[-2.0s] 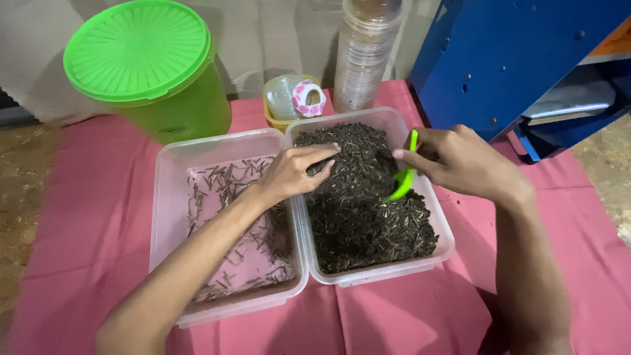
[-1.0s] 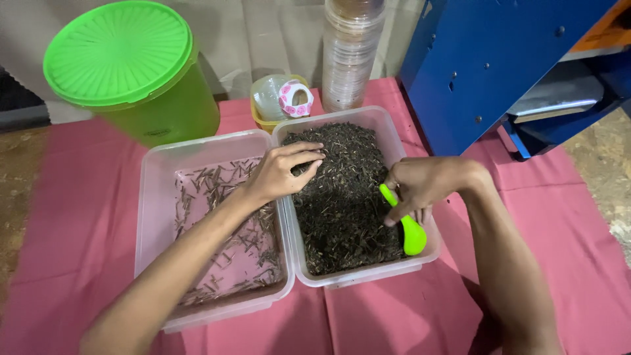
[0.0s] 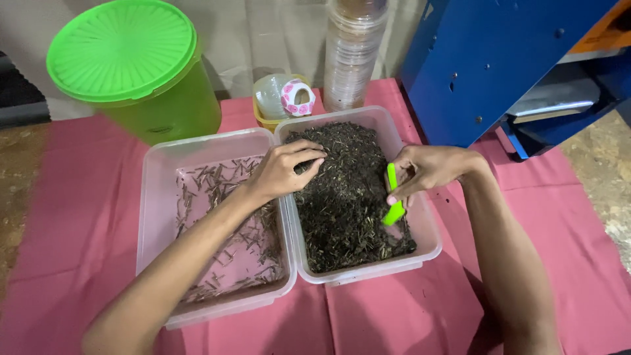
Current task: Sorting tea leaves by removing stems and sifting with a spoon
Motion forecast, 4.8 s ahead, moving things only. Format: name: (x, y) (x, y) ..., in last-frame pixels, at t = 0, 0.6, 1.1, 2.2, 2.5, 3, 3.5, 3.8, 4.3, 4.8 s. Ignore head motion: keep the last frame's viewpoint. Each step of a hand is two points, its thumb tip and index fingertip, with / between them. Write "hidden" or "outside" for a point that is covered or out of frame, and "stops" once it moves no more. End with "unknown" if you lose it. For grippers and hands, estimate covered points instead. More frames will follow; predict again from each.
green plastic spoon: (394, 200) (364, 163) (395, 225) (372, 215) (360, 194) (378, 203) (378, 172) (362, 159) (358, 158) (356, 154)
right hand: (395, 194)/(398, 193) (363, 158)/(363, 161) (392, 223)/(397, 225) (376, 207)/(376, 216) (369, 189)/(366, 196) (385, 198)/(385, 200) (376, 162)/(387, 168) (368, 155)/(370, 152) (366, 153)/(367, 151) (363, 157)/(364, 150)

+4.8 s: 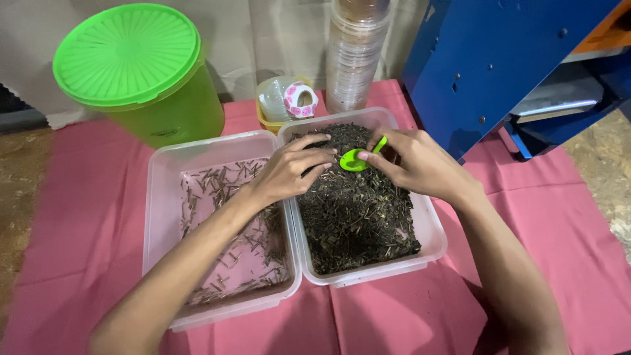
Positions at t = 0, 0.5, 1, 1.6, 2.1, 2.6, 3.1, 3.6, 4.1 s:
green plastic spoon: (361, 157) (361, 152) (379, 140) (416, 152) (411, 152) (411, 153) (406, 152) (403, 147) (404, 142)
right hand: (368, 159)/(368, 152) (370, 151)/(372, 146) (390, 135)/(390, 133) (426, 143)/(424, 147) (421, 143)/(417, 146) (420, 144)/(417, 149) (415, 145)/(413, 152) (411, 142)/(411, 147) (413, 135)/(413, 140)

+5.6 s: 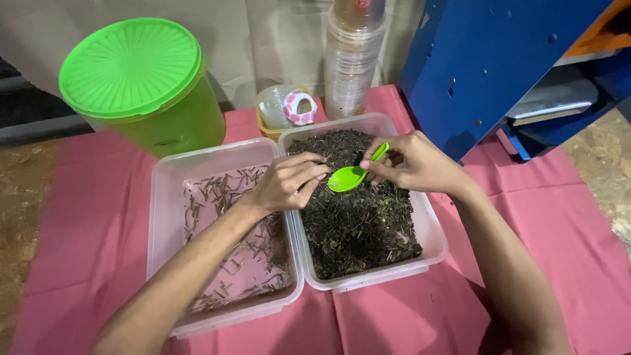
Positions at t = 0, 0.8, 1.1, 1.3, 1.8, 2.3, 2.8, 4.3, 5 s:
green plastic spoon: (356, 173) (358, 171) (358, 170) (359, 169) (361, 167) (362, 166) (362, 166) (254, 166) (327, 181)
left hand: (320, 174)/(330, 173) (321, 181)/(337, 180) (323, 184)/(337, 182) (319, 182)/(337, 179) (321, 181)/(339, 176) (321, 181)/(335, 179) (325, 182)/(342, 178) (235, 185)/(237, 178) (301, 169)/(303, 158)
right hand: (365, 170)/(366, 169) (366, 166)/(365, 164) (363, 167)/(364, 165) (366, 166)/(366, 164) (369, 160)/(368, 160) (371, 159)/(370, 159) (373, 159)/(369, 158) (270, 167)/(260, 158) (332, 170)/(336, 170)

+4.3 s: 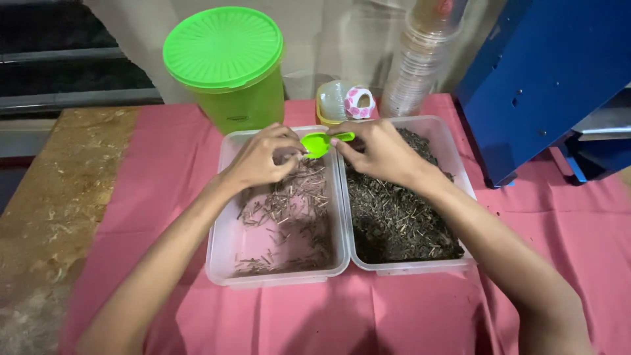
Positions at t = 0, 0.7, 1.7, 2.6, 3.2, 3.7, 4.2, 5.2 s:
green plastic spoon: (323, 142) (384, 167) (435, 129) (455, 150) (436, 147) (426, 145) (424, 142) (415, 142)
left hand: (297, 160)/(300, 154) (357, 156)/(359, 146) (386, 153)/(395, 140) (382, 159)/(389, 150) (383, 160)/(389, 149) (385, 167)/(396, 163) (382, 157)/(393, 150) (381, 164)/(390, 156)
right hand: (337, 144)/(329, 136) (391, 157)/(393, 158) (444, 128)/(443, 128) (465, 145)/(466, 145) (444, 141)/(449, 143) (435, 142)/(433, 142) (435, 136)/(426, 135) (424, 137)/(417, 135)

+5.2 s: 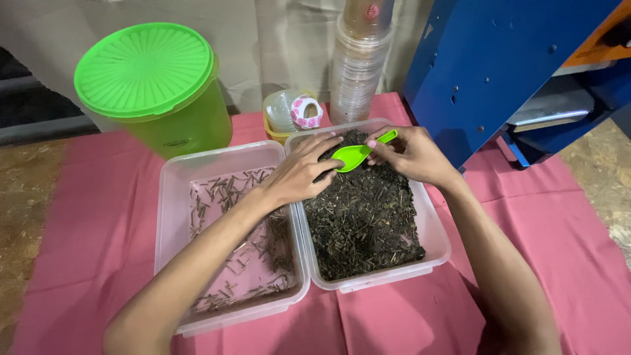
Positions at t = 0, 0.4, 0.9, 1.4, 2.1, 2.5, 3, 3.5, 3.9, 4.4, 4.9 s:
green plastic spoon: (362, 152) (367, 149) (365, 150) (370, 144) (366, 177) (361, 173) (364, 162) stops
right hand: (370, 146)/(363, 144) (376, 143)/(369, 140) (376, 143)/(368, 140) (378, 143)/(369, 138) (367, 166)/(373, 171) (365, 166)/(368, 166) (371, 157)/(370, 157) (375, 153)/(372, 155) (377, 151)/(371, 151) stops

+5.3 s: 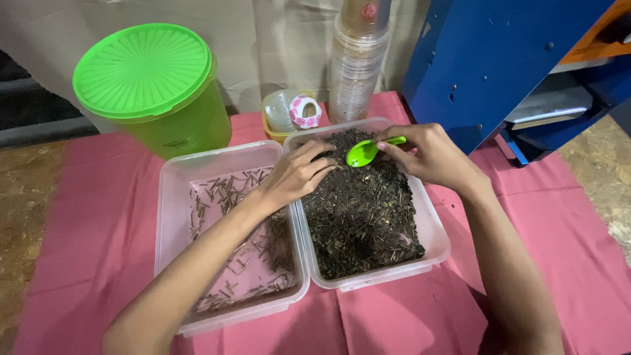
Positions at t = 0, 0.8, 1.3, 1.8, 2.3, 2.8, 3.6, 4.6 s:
green plastic spoon: (371, 149) (380, 181) (379, 135) (391, 174) (382, 165) (329, 214) (383, 146) (340, 164)
left hand: (332, 167)/(335, 167) (330, 167)/(330, 165) (328, 165)/(327, 164) (327, 165)/(326, 164) (326, 161)/(325, 161) (322, 158)/(320, 159) (326, 158)/(319, 161) (328, 160)/(321, 160)
right hand: (380, 147)/(376, 146) (385, 176)/(379, 171) (382, 146)/(389, 150) (405, 184)/(396, 176) (384, 171)/(384, 160) (335, 218)/(326, 216) (388, 149)/(382, 137) (341, 176)/(341, 155)

